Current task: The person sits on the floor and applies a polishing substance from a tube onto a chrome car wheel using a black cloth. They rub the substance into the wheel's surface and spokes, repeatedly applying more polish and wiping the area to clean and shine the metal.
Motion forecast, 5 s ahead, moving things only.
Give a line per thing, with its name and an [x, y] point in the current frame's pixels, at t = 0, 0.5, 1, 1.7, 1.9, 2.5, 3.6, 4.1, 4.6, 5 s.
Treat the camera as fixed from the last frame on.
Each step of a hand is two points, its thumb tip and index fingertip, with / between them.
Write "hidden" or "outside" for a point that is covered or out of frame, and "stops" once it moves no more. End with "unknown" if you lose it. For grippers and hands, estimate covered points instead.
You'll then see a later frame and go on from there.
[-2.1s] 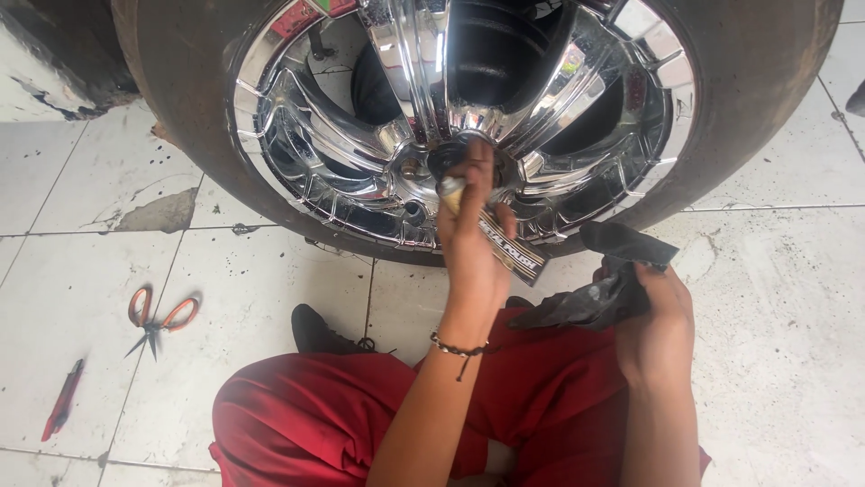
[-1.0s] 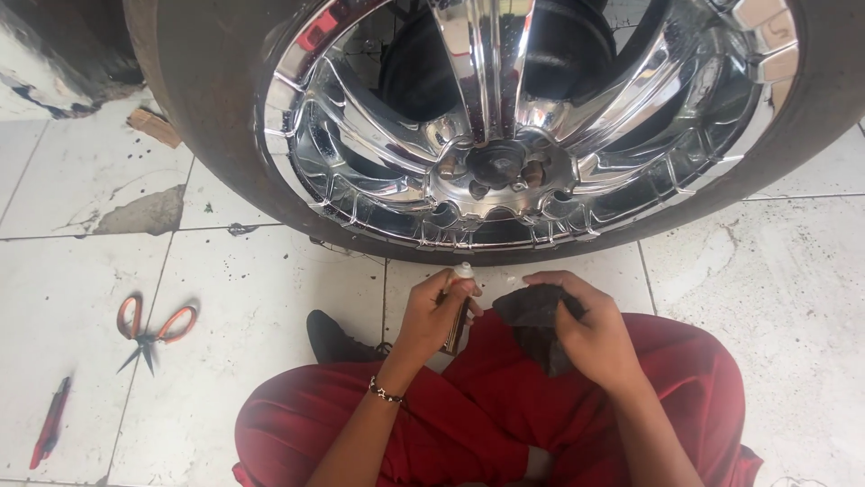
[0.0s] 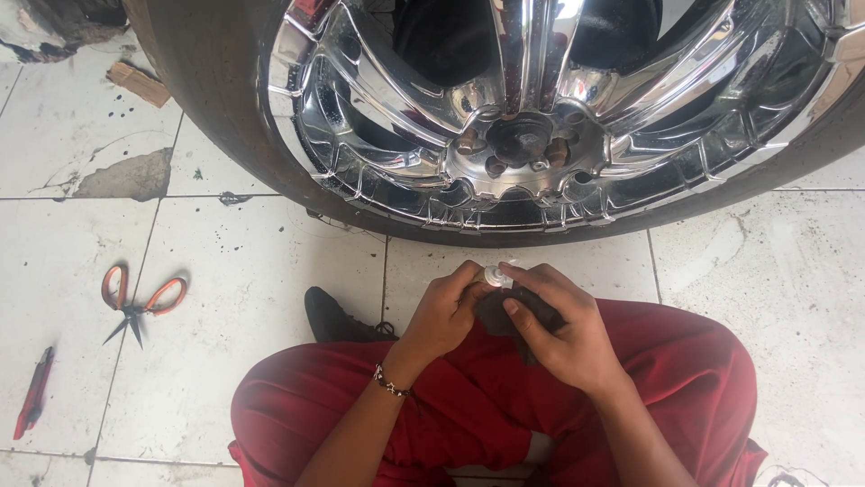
metal polish tube: [487, 287] [488, 287] [491, 285] [485, 278] [426, 257] [387, 252] stops
black cloth: [511, 317] [508, 317] [508, 320] [512, 356] [486, 304] [460, 304] [447, 293] [446, 295] [439, 284] [440, 281]
left hand: [486, 285]/[484, 283] [488, 287]/[482, 284] [490, 287]/[482, 282] [483, 273]/[484, 274] [425, 238]/[435, 239] [381, 230]/[397, 232] stops
right hand: [510, 306]/[504, 269] [509, 308]/[504, 270] [510, 308]/[507, 264] [534, 303]/[514, 252] [488, 254]/[502, 189] [458, 226]/[506, 151] [448, 219]/[503, 145] [452, 220]/[503, 148] [453, 221]/[487, 153] [450, 224]/[482, 149]

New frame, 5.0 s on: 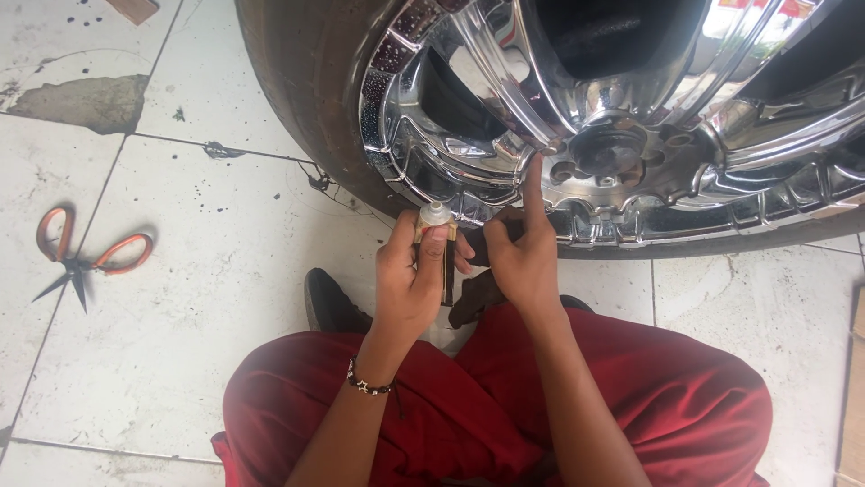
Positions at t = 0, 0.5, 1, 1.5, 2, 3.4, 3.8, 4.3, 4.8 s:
metal polish tube: [442, 254] [441, 255] [440, 253] [439, 255] [442, 257] [440, 253] [461, 248] [446, 250] [473, 266]
black cloth: [477, 287] [488, 295] [476, 274] [475, 275] [488, 284] [513, 285] [526, 274] [517, 282] [543, 275]
left hand: [441, 227]/[451, 228] [441, 227]/[449, 231] [440, 226]/[448, 230] [437, 227]/[445, 233] [442, 230]/[450, 234] [437, 226]/[445, 230] [492, 248]/[475, 231] [469, 237]/[461, 220] [495, 243]/[491, 241]
right hand: [497, 230]/[548, 159] [504, 233]/[547, 164] [506, 212]/[585, 164] [505, 221]/[565, 162] [505, 228]/[566, 169] [527, 236]/[549, 174] [518, 257]/[520, 243] [523, 265]/[516, 253] [578, 225]/[560, 223]

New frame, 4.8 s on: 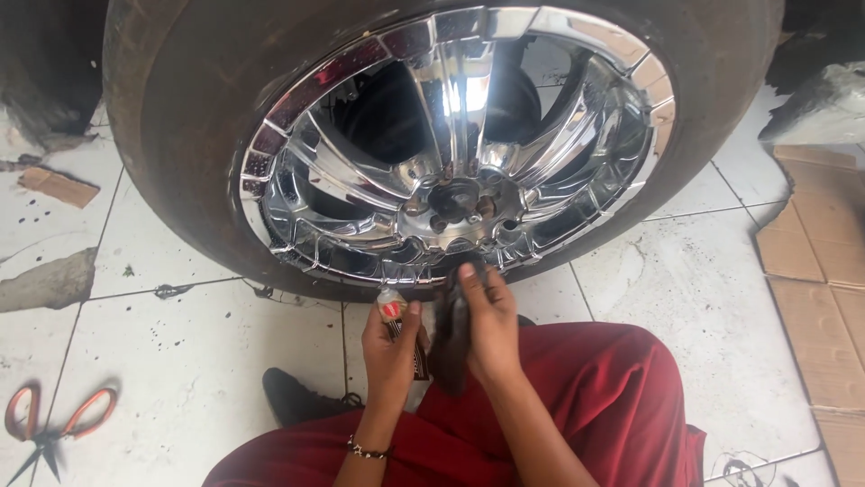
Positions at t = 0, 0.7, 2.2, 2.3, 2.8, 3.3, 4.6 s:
metal polish tube: [401, 331] [387, 333] stops
black cloth: [453, 322] [430, 286] [422, 285] [422, 282] [426, 287] [416, 282] [426, 281]
left hand: [413, 307]/[413, 305] [381, 298]/[387, 306] stops
right hand: [465, 273]/[454, 275] [433, 256]/[454, 222] [420, 269]/[437, 226] [426, 265]/[443, 222] [430, 274]/[438, 229] [418, 267]/[435, 226] [429, 267]/[450, 225]

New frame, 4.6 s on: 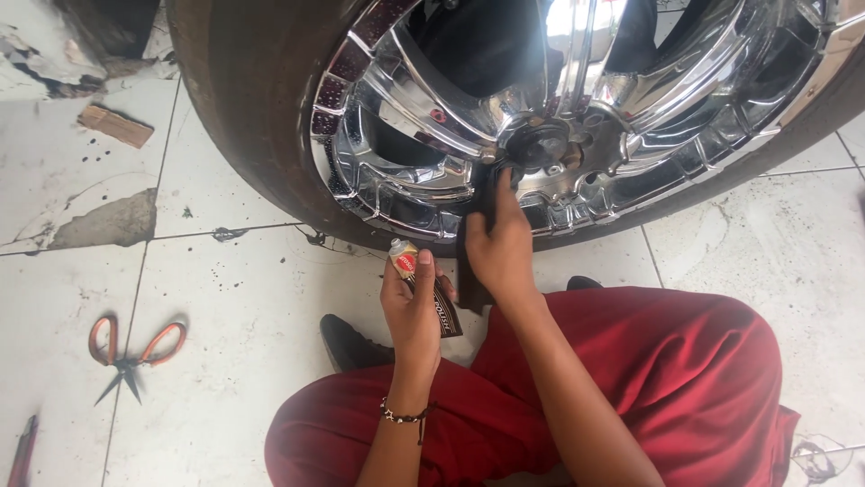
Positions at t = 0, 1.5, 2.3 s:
right hand: [478, 217]/[504, 170] [483, 219]/[495, 172] [466, 225]/[487, 180]

